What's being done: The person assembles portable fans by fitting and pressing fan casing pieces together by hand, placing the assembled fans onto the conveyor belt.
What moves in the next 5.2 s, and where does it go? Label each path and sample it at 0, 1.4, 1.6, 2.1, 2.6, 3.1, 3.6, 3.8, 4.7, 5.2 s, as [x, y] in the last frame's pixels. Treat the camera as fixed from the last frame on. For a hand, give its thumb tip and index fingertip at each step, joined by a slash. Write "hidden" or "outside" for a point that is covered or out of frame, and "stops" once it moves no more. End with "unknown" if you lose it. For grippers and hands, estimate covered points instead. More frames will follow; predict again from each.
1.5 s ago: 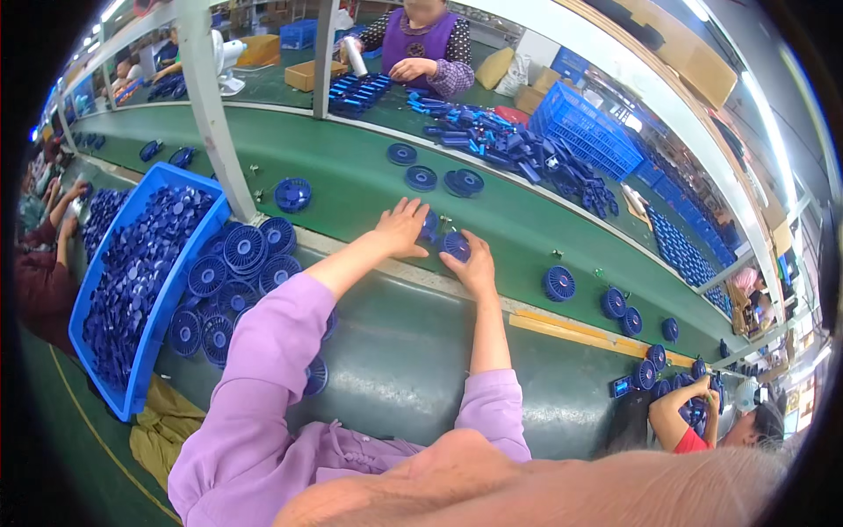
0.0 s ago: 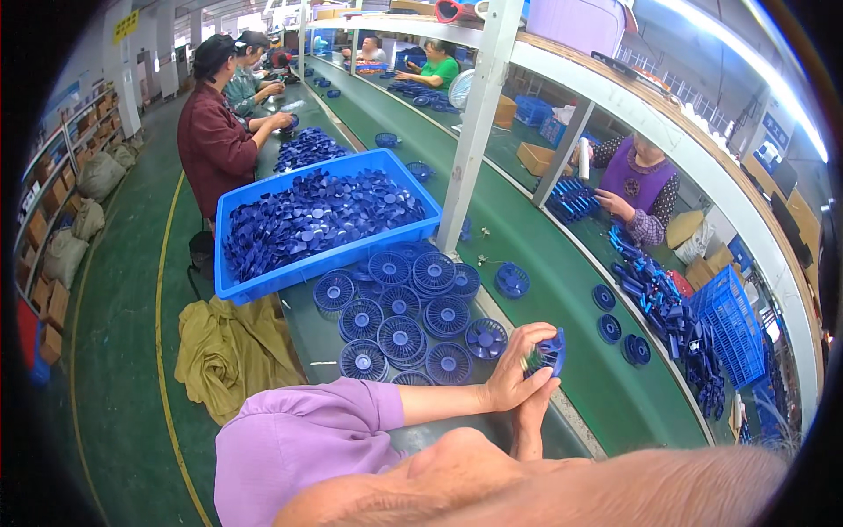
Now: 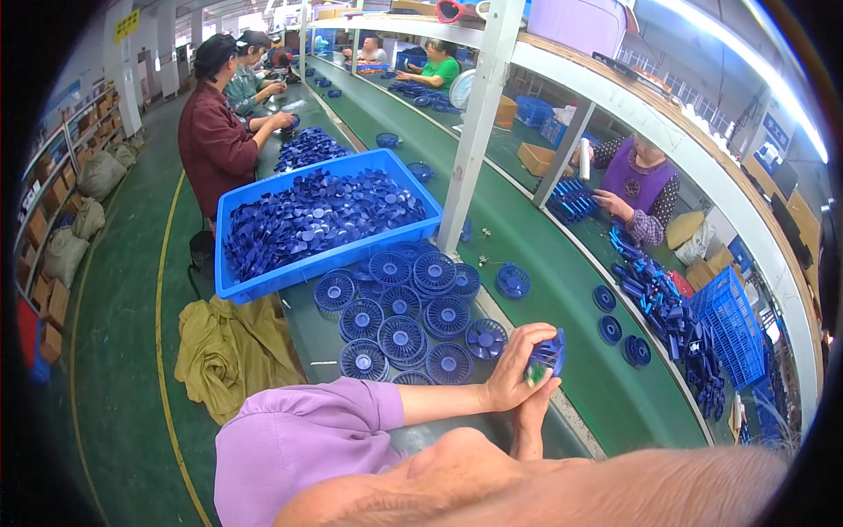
blue fan body with wired board: [544, 356] [654, 459] stops
round blue fan grille: [556, 353] [655, 454] stops
blue fan body with wired board: [512, 281] [512, 281] [512, 281] [512, 281] [512, 281] [512, 281] [553, 342] [563, 352] [472, 416] hidden
round blue fan grille: [639, 350] [650, 366] [650, 363] [642, 338] [614, 331] [534, 389] [571, 340] [575, 348] [485, 414] hidden
round blue fan grille: [631, 350] [631, 350] [653, 321] [642, 314] [612, 319] [527, 396] [538, 418] stops
round blue fan grille: [610, 329] [610, 329] [610, 329] [640, 315] [611, 322] [524, 399] [538, 411] stops
round blue fan grille: [605, 299] [605, 299] [605, 299] [605, 299] [613, 312] [534, 388] [540, 404] stops
left hand: [550, 369]/[548, 332] [479, 469]/[503, 455] [478, 474]/[502, 461] [477, 473]/[499, 462] [484, 471]/[506, 461] [495, 465]/[494, 462] [505, 466]/[504, 466] [509, 465]/[508, 463] [127, 338]/[142, 333] [239, 508]/outside
right hand: [551, 381]/[544, 349] [631, 375]/[662, 367] [630, 369]/[651, 364] [623, 342]/[645, 337] [600, 350]/[620, 335] [518, 432]/[533, 403] [582, 345]/[593, 336] [579, 343]/[595, 332] [501, 406]/[539, 374] [468, 452]/[506, 426]

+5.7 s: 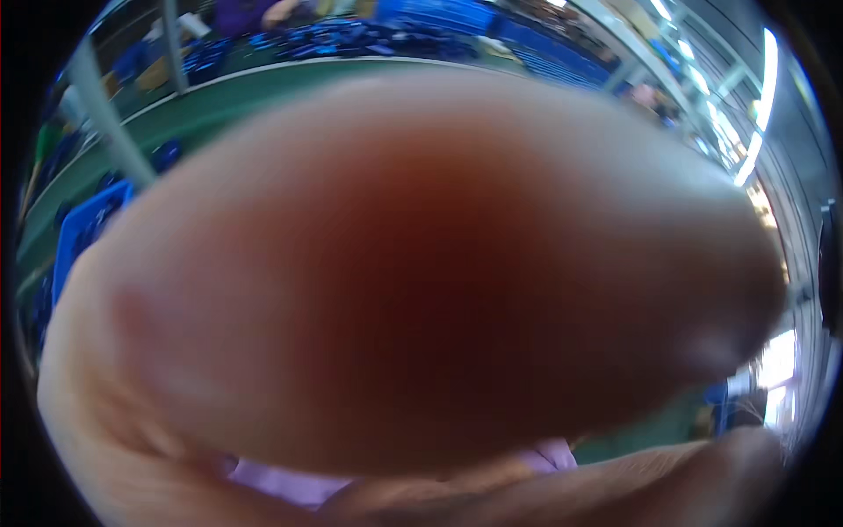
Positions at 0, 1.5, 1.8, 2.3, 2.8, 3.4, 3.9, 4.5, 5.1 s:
blue fan body with wired board: hidden hidden hidden [392, 195] [311, 136] [306, 130] [323, 117] [299, 130] [315, 117]
round blue fan grille: hidden hidden hidden [406, 200] [321, 137] [315, 128] [332, 114] [309, 127] [323, 114]
right hand: [399, 238]/[415, 193] [408, 241]/[426, 200] [408, 246]/[427, 202] [397, 226]/[413, 181] [315, 182]/[336, 125] [314, 176]/[318, 129] [330, 149]/[326, 121] [309, 193]/[309, 129] [331, 154]/[326, 126]

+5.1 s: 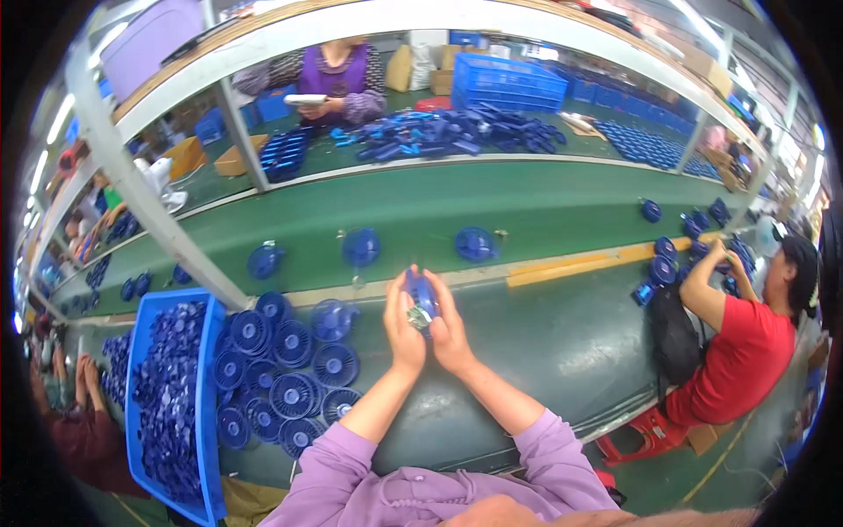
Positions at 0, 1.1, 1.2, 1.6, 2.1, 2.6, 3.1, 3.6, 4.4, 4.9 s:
blue fan body with wired board: [416, 300] [577, 228] stops
round blue fan grille: [425, 298] [578, 224] stops
blue fan body with wired board: [476, 244] [491, 245] [473, 240] [352, 268] [351, 333] [316, 389] [300, 432] [300, 432] [537, 230] [569, 218]
round blue fan grille: [444, 313] [444, 313] [444, 313] [410, 316] [423, 309] [354, 355] [332, 397] [319, 405] [537, 226] [570, 215]
blue fan body with wired board: [361, 246] [361, 246] [361, 246] [361, 246] [361, 246] [361, 246] [361, 246] [361, 246] [361, 246] [482, 237]
left hand: [402, 295]/[412, 275] [442, 238]/[438, 232] [434, 237]/[430, 230] [357, 289]/[354, 272] [373, 300]/[380, 287] [373, 322]/[383, 297] [351, 316]/[364, 301] [374, 348]/[349, 326] [439, 266]/[430, 253] [466, 234]/[457, 233]
right hand: [435, 321]/[429, 273] [509, 264]/[513, 249] [507, 264]/[510, 249] [422, 347]/[404, 306] [439, 293]/[433, 272] [387, 339]/[381, 289] [373, 385]/[367, 308] [404, 321]/[368, 319] [512, 252]/[530, 228] [426, 349]/[420, 310]

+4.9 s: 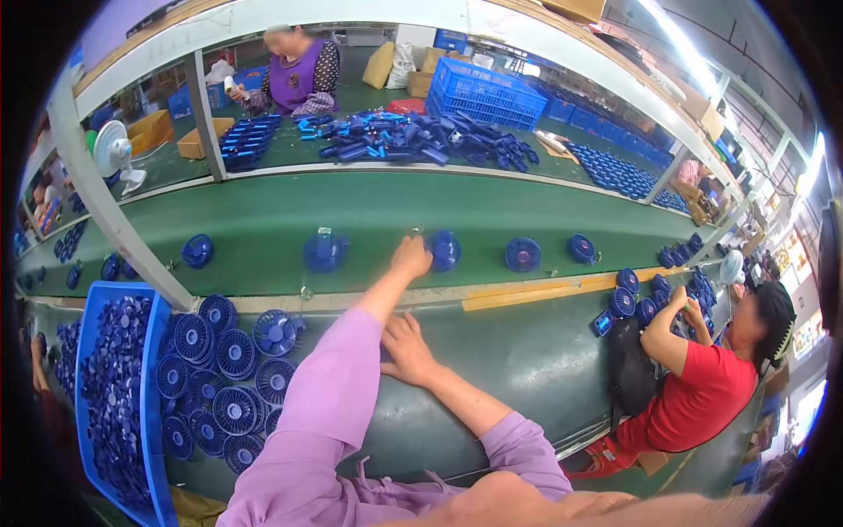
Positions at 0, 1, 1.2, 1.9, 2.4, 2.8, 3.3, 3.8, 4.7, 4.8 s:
blue fan body with wired board: [443, 250] [349, 325] [341, 334] [371, 289] [476, 256] stops
round blue fan grille: [390, 345] [370, 307] [360, 317] [380, 286] [478, 253] stops
blue fan body with wired board: [324, 252] [324, 252] [324, 252] [324, 252] [389, 249] [386, 263] [336, 331] [298, 370] [307, 358] [311, 356]
round blue fan grille: [372, 329] [372, 329] [372, 329] [372, 329] [362, 343] [378, 317] [380, 299] [353, 323] [344, 315] [347, 313]
left hand: [427, 247]/[417, 244] [344, 290]/[358, 285] [341, 291]/[357, 288] [374, 272]/[367, 260] [383, 240]/[371, 224] [367, 245]/[362, 241] [325, 292]/[344, 285] [305, 329]/[313, 310] [313, 342]/[299, 324] [316, 345]/[300, 326]
right hand: [376, 365]/[372, 325] [377, 307]/[378, 273] [354, 336]/[367, 284] [389, 276]/[399, 252] [367, 365]/[359, 320] [380, 338]/[379, 311] [370, 305]/[376, 280] [338, 370]/[334, 310] [348, 359]/[326, 315] [352, 357]/[328, 318]

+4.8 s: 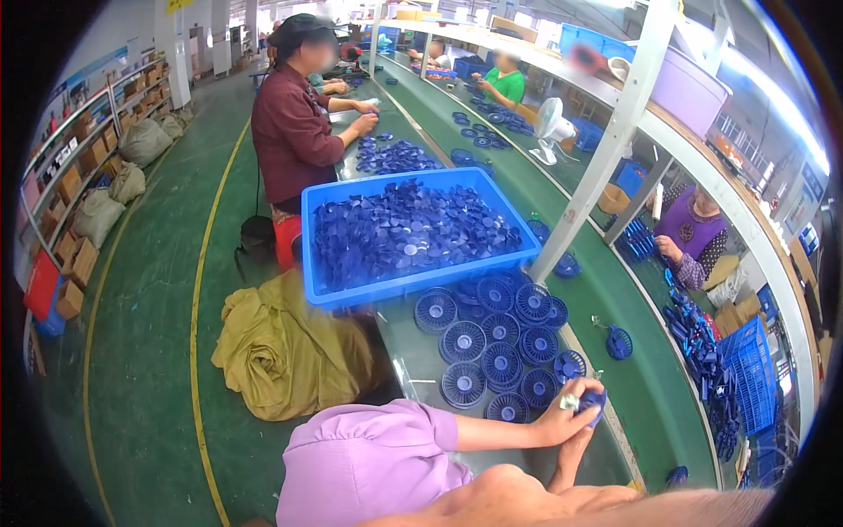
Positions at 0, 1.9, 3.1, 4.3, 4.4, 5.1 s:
blue fan body with wired board: [587, 406] [653, 443] stops
round blue fan grille: [595, 408] [656, 442] stops
blue fan body with wired board: [619, 343] [619, 343] [634, 389] [644, 408] [635, 401] [558, 375]
round blue fan grille: hidden [469, 293] [640, 391] [650, 405] [641, 398] [568, 377]
left hand: [593, 405]/[596, 386] [550, 420]/[551, 406] [529, 419]/[539, 413] [555, 428]/[565, 420] [559, 424]/[573, 411] [560, 388]/[564, 350]
right hand: [589, 432]/[590, 398] [471, 325]/[471, 291] [643, 392]/[647, 386] [640, 405]/[654, 401] [637, 399]/[645, 392] [564, 395]/[583, 360]

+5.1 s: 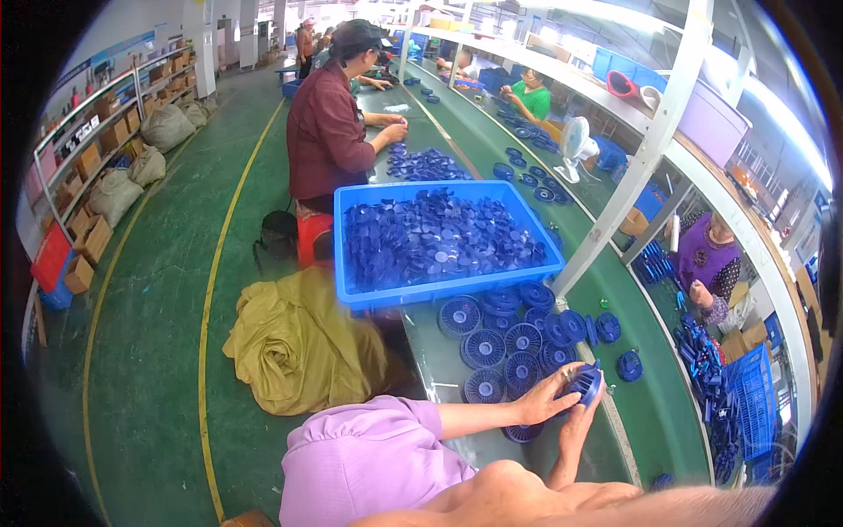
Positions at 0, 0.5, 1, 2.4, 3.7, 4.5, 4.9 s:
blue fan body with wired board: [581, 383] [577, 385] [590, 391] [675, 477] stops
round blue fan grille: [590, 386] [587, 388] [599, 394] [678, 476] stops
blue fan body with wired board: [628, 366] [628, 366] [628, 366] [628, 366] [664, 388] [642, 399] [650, 423]
round blue fan grille: hidden hidden hidden [578, 366] [639, 410] [611, 401] [641, 424]
left hand: [578, 397]/[583, 362] [579, 400]/[582, 368] [588, 403]/[596, 381] [590, 346]/[583, 346] [606, 413]/[605, 400] [606, 401]/[612, 381] [618, 417]/[620, 404]
right hand: [583, 404]/[600, 373] [595, 404]/[582, 376] [591, 411]/[591, 384] [594, 392]/[610, 382] [636, 413]/[655, 402] [593, 410]/[625, 398] [637, 422]/[650, 414]

